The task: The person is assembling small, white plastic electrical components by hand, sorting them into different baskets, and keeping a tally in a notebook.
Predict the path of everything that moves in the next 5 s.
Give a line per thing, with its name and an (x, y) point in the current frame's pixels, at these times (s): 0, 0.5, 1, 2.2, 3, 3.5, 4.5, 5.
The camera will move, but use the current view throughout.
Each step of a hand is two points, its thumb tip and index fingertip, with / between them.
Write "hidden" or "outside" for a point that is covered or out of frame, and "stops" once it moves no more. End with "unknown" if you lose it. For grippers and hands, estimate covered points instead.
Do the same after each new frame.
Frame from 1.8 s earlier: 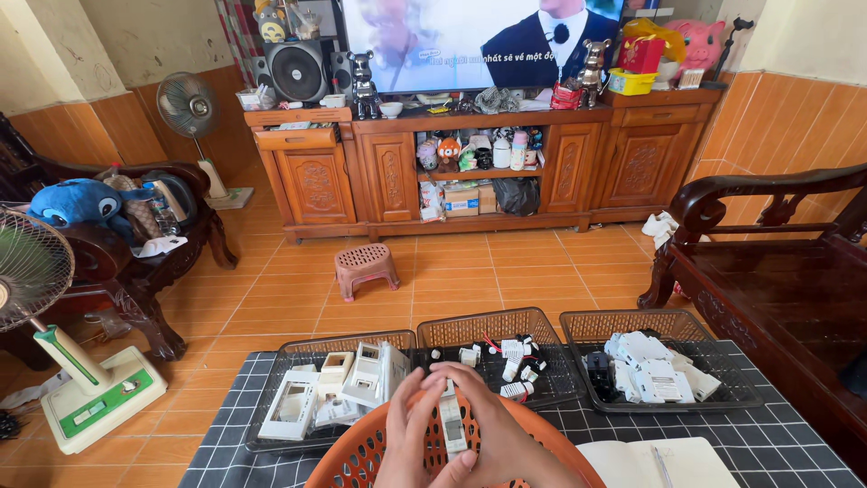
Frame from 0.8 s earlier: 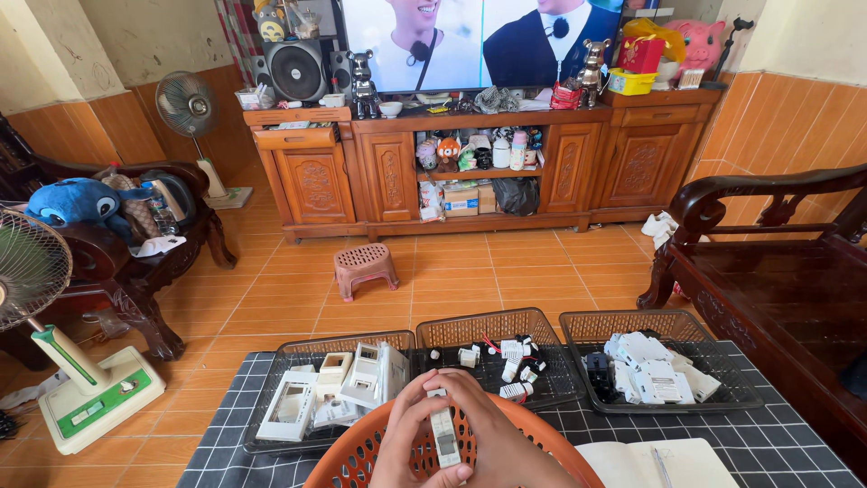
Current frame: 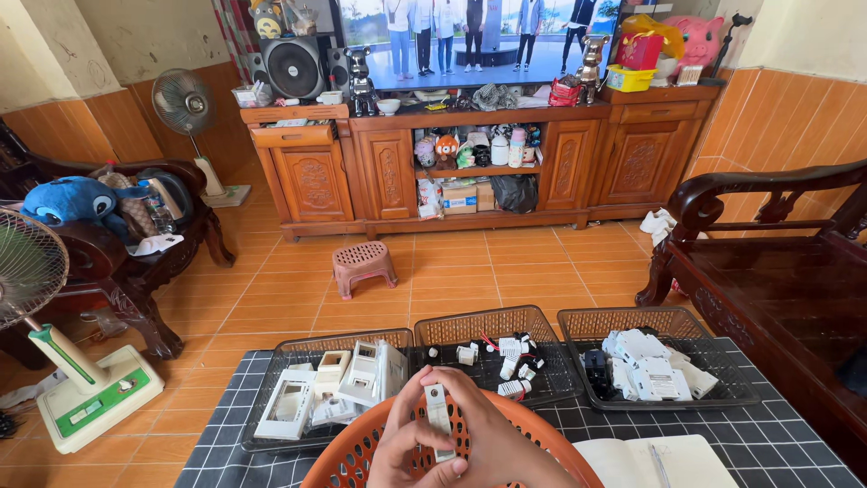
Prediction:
white circuit breaker: (439, 422) (438, 428) (427, 432) (437, 427) (435, 436) (434, 438) (438, 426) (467, 409)
left hand: (462, 456)/(451, 449) (450, 447)/(447, 397) (424, 431)/(438, 413) (448, 444)/(437, 383) (432, 437)/(437, 401) (429, 434)/(435, 404) (461, 449)/(455, 445) (452, 440)/(456, 405)
right hand: (451, 464)/(418, 384) (445, 464)/(416, 383) (427, 453)/(408, 392) (433, 466)/(419, 372) (432, 466)/(408, 391) (435, 453)/(405, 399) (453, 453)/(410, 398) (431, 459)/(441, 370)

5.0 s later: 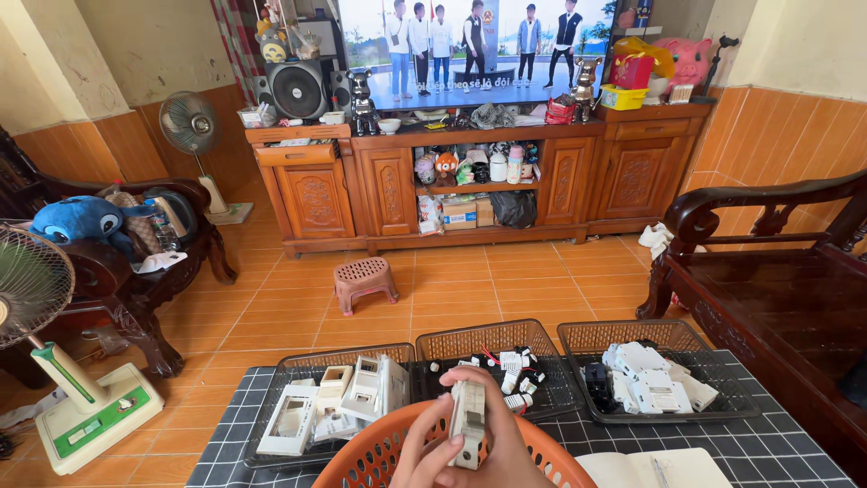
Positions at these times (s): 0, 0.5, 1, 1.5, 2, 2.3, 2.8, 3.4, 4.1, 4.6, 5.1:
white circuit breaker: (469, 420) (447, 400) (440, 402) (455, 409) (458, 410) (458, 409) (452, 417) (438, 406) (435, 418) (463, 421) (458, 422)
left hand: (455, 452)/(458, 417) (436, 445)/(425, 408) (406, 428)/(402, 385) (433, 450)/(414, 385) (437, 446)/(421, 385) (436, 445)/(420, 385) (437, 459)/(411, 391) (411, 447)/(404, 391) (412, 438)/(403, 388) (444, 470)/(419, 396) (430, 465)/(416, 400)
right hand: (434, 468)/(443, 381) (449, 450)/(468, 348) (452, 439)/(473, 358) (474, 438)/(484, 384) (473, 432)/(489, 385) (473, 429)/(486, 383) (468, 468)/(493, 388) (455, 444)/(476, 381) (449, 464)/(460, 411) (485, 469)/(492, 386) (479, 480)/(490, 394)

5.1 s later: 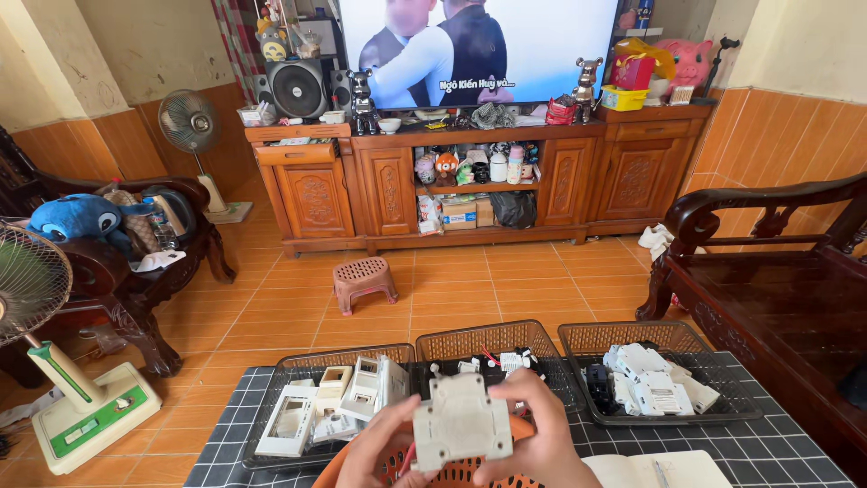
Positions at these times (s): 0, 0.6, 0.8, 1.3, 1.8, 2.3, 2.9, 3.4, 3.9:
white circuit breaker: (461, 422) (467, 428) (462, 417) (451, 429) (459, 429) (461, 433) (444, 431) (448, 443) (452, 441)
left hand: (433, 465)/(419, 400) (448, 479)/(429, 407) (449, 463)/(430, 408) (425, 460)/(416, 411) (440, 477)/(420, 409) (450, 480)/(428, 414) (435, 462)/(401, 430) (425, 468)/(430, 437) (454, 461)/(439, 401)
right hand: (482, 479)/(492, 394) (483, 459)/(491, 399) (475, 421)/(482, 397) (454, 485)/(488, 416) (482, 479)/(480, 395) (464, 478)/(486, 405) (457, 469)/(459, 384) (459, 467)/(450, 411) (476, 484)/(455, 456)

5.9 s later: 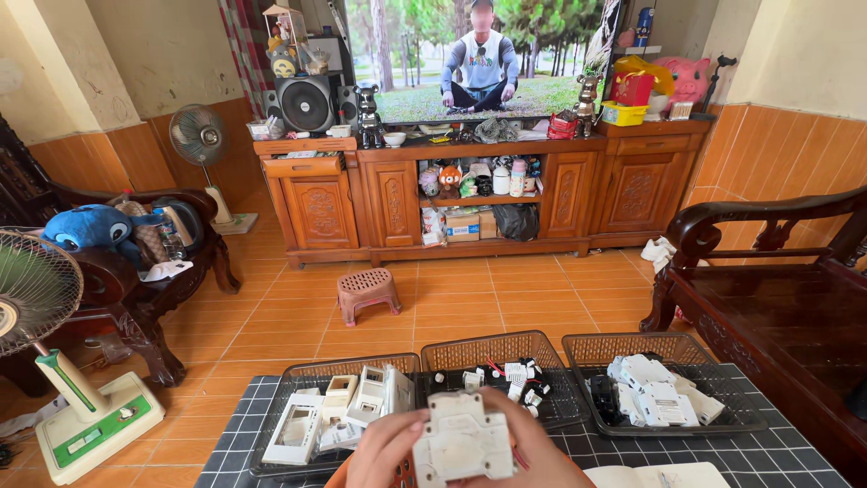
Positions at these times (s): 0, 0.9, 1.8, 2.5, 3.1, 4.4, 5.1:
white circuit breaker: (462, 439) (456, 446) (457, 445) (451, 445) (448, 447) (446, 418) (447, 431)
left hand: (437, 467)/(425, 419) outside/(414, 403) (449, 469)/(413, 444) (426, 438)/(407, 437) (431, 473)/(434, 439) (429, 436)/(424, 395) (419, 444)/(414, 417)

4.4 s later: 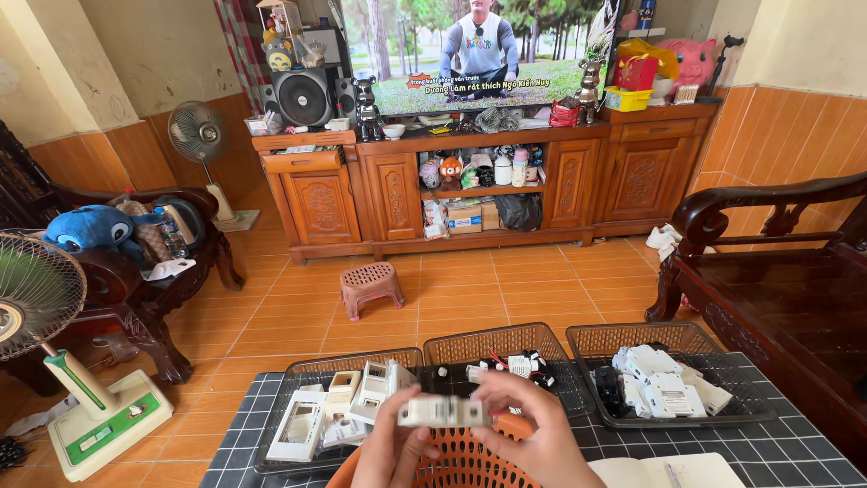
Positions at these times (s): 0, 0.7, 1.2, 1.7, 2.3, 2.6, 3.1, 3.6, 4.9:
white circuit breaker: (443, 412) (443, 425) (447, 426) (453, 405) (459, 415) (447, 432) (440, 433) (456, 450) hidden
left hand: (427, 430)/(421, 390) (416, 439)/(411, 412) (410, 437)/(409, 414) (432, 441)/(407, 400) (453, 443)/(425, 388) (446, 460)/(430, 383) (445, 474)/(425, 379) (417, 461)/(454, 417) (400, 412)/(435, 424)
right hand: (474, 429)/(475, 377) (472, 424)/(462, 397) (480, 418)/(472, 393) (485, 420)/(489, 393) (476, 435)/(500, 426) (447, 462)/(491, 460) (457, 478)/(486, 482) (459, 485)/(474, 415) unknown

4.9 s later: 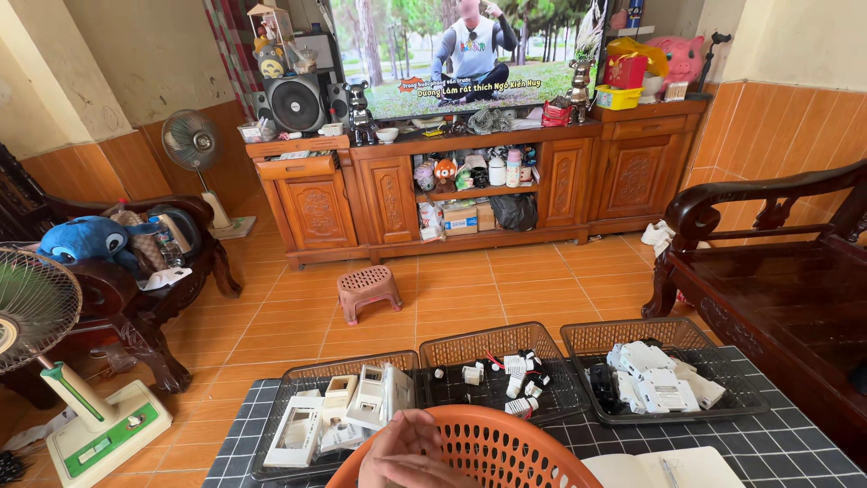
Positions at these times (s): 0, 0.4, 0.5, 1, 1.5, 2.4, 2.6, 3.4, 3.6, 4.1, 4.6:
white circuit breaker: hidden (403, 474) (430, 459) (446, 445) stops
left hand: (398, 415)/(433, 425) (389, 417)/(421, 412) (379, 431)/(404, 403) (437, 472)/(442, 418) (441, 448)/(429, 411) (450, 455)/(431, 411) (452, 461)/(435, 415) (434, 454)/(455, 437) (435, 459)/(451, 436) (453, 455)/(450, 422) (458, 465)/(447, 419)

